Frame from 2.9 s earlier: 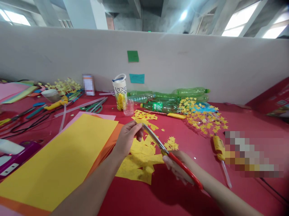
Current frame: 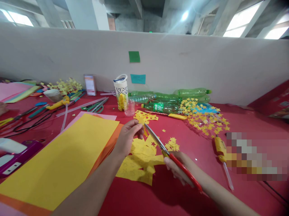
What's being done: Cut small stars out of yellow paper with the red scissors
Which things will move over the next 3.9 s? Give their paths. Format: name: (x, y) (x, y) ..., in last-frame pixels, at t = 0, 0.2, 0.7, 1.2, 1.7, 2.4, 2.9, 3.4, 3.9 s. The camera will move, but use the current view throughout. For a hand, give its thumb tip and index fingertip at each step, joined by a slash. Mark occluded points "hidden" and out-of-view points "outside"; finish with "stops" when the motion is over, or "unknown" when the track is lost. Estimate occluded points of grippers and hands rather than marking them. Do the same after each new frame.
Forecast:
small yellow paper piece: (142, 124) (143, 125) (142, 128) (142, 128) (141, 129) (141, 129) (141, 130) (143, 130) (145, 127)
left hand: (142, 125)/(142, 129) (143, 126)/(142, 131) (141, 127)/(140, 130) (141, 128)/(140, 130) (141, 128)/(138, 130) (141, 128)/(138, 131) (141, 129)/(137, 132) (142, 127)/(140, 133) (145, 127)/(145, 135)

